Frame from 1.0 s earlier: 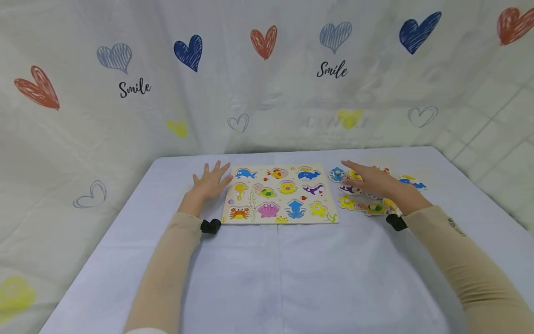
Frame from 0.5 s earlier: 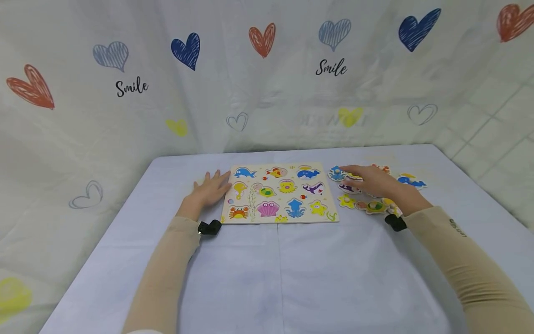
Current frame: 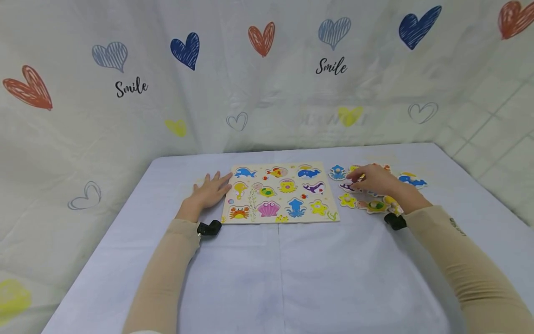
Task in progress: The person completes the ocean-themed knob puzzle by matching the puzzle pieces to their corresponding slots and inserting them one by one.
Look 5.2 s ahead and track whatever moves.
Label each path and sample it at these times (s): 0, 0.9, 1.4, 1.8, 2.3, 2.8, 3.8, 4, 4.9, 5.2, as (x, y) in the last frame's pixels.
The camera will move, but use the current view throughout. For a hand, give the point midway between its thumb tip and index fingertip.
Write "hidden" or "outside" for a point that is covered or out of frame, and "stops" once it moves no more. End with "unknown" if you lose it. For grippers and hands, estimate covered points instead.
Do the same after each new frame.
purple shark puzzle piece: (350, 186) (350, 186) (345, 183) (338, 181) (326, 180) (317, 185) stops
right hand: (357, 184) (360, 190) (358, 187) (350, 185) (337, 183) (327, 187) (322, 190) (322, 190) (322, 190) (327, 182)

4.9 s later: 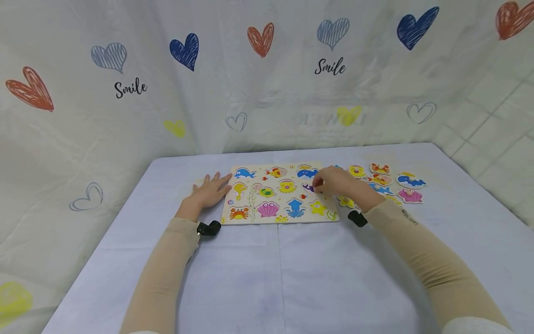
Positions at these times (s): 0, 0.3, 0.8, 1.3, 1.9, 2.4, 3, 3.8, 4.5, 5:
right hand: (321, 190) (326, 182) (340, 168) (355, 164) (364, 169) (364, 170) (365, 170) (365, 171) (365, 171) (355, 166)

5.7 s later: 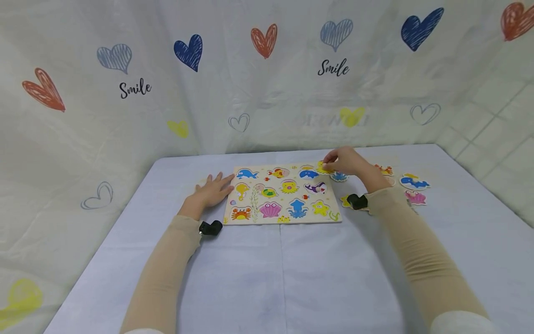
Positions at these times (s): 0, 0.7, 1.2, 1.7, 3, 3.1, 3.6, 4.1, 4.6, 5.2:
yellow pufferfish puzzle piece: (325, 167) (305, 175) (295, 181) (290, 185) stops
right hand: (330, 166) (310, 175) (301, 181) (297, 184) (294, 186) (294, 186) (294, 187) (294, 185) (307, 167) (333, 161)

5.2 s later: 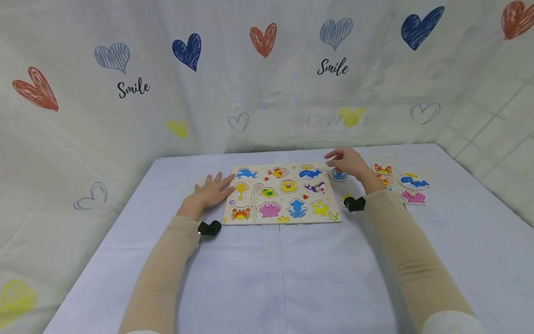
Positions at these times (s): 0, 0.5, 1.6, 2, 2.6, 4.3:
blue squid puzzle piece: (338, 174) (338, 174) (337, 173) (338, 173) (338, 175) (307, 199)
right hand: (333, 161) (346, 169) (348, 172) (348, 171) (346, 174) (314, 199)

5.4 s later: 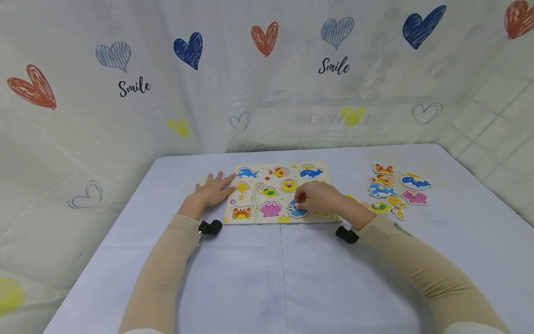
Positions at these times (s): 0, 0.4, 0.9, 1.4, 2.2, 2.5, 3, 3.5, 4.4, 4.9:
light blue dolphin puzzle piece: (381, 190) (381, 190) (381, 190) (381, 190) (381, 190) (381, 190) (381, 190) (381, 190) (381, 190) (372, 176)
right hand: (304, 208) (304, 208) (304, 208) (304, 209) (322, 188) (341, 180) (366, 176) (384, 184) (389, 189) (377, 176)

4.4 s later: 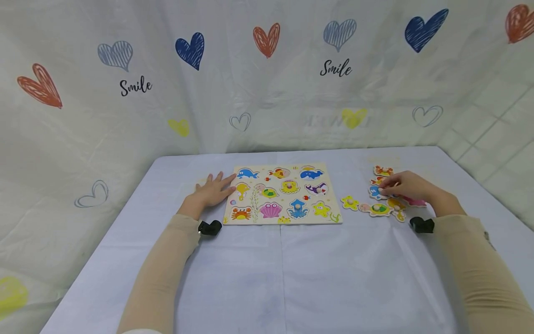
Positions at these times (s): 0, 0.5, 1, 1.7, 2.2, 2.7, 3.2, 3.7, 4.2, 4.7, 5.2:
light blue dolphin puzzle piece: (381, 192) (373, 178) (340, 167) (295, 166) (282, 164) (273, 167) (269, 166) (263, 169) (254, 173) (246, 173) (245, 173)
right hand: (389, 191) (377, 178) (345, 167) (301, 167) (288, 165) (279, 166) (275, 166) (269, 168) (261, 173) (254, 173) (253, 173)

